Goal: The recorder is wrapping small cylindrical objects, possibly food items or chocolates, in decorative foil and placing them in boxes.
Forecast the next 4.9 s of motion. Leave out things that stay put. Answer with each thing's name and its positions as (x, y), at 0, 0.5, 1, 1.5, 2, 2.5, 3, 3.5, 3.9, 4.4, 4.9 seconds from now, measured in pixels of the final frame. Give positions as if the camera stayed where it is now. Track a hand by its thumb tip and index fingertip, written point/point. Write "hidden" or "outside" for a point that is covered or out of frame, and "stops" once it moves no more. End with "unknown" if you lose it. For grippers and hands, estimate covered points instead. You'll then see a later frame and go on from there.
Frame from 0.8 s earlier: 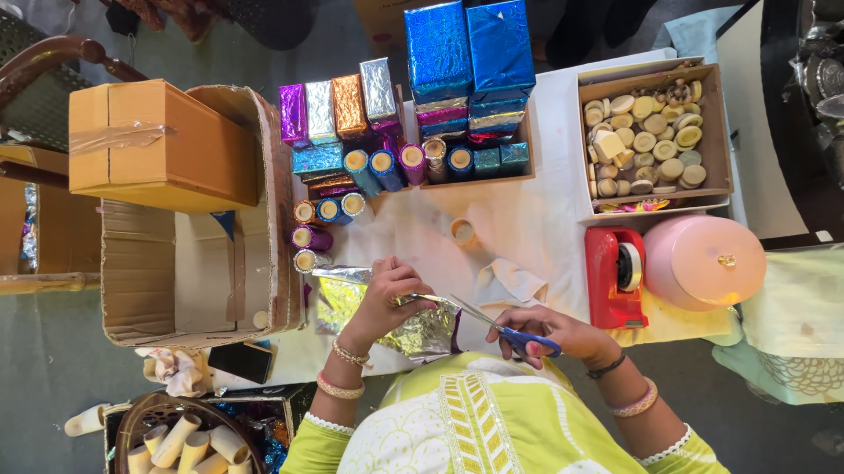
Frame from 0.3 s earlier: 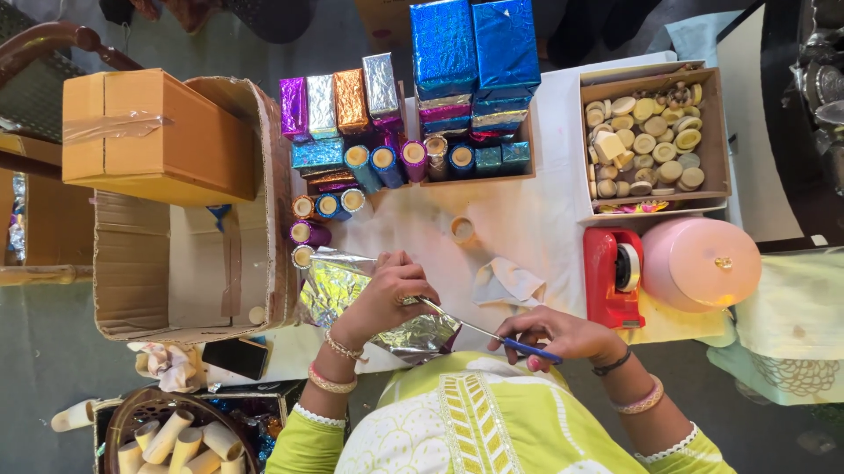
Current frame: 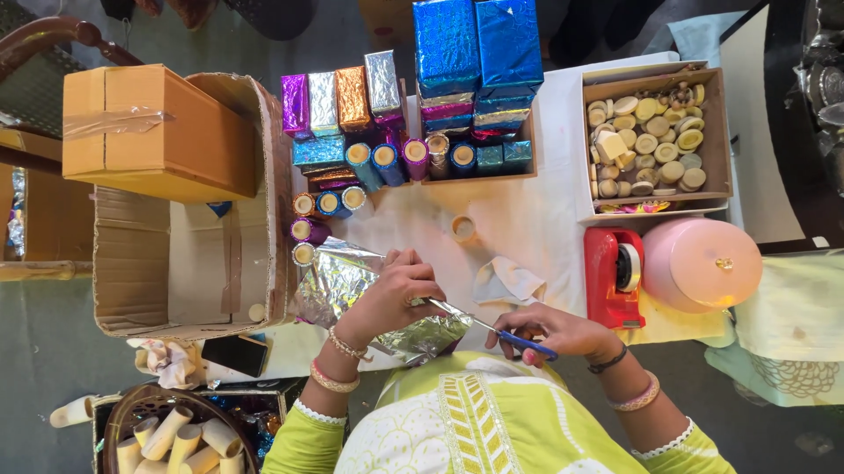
silver and purple foil sheet: (373, 300) (380, 296) (389, 299) (393, 298) (403, 311) (411, 324) (414, 325) (417, 324) (410, 320) (411, 311) (417, 315)
left hand: (444, 321)/(440, 304) (453, 323)/(446, 308) (446, 316)/(464, 279) (455, 312)/(471, 276) (447, 315)/(455, 272) (441, 313)/(431, 297) (451, 322)/(441, 304) (455, 325)/(447, 305) (418, 313)/(419, 279) (398, 290)/(393, 247) (395, 284)/(391, 252)
right hand: (525, 363)/(493, 348) (521, 364)/(494, 351) (528, 358)/(496, 349) (517, 349)/(488, 326) (527, 358)/(477, 310) (529, 364)/(473, 316) (524, 364)/(470, 309) (521, 359)/(465, 299) (526, 355)/(477, 311) stops

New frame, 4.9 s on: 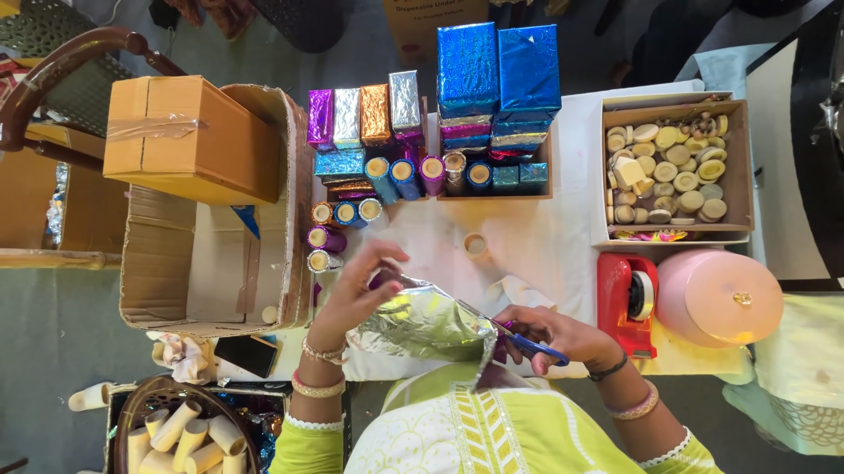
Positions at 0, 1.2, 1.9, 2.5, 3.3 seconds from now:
blue-handled scissors: (512, 334) (519, 346) stops
left hand: (409, 293)/(407, 262) (394, 317)/(377, 257) (393, 320)/(398, 271) (400, 312)/(407, 282) (398, 299)/(397, 291)
right hand: (540, 373)/(489, 328) (548, 386)/(497, 337) (550, 388)/(498, 339) (553, 387)/(500, 343) (558, 385)/(500, 342)

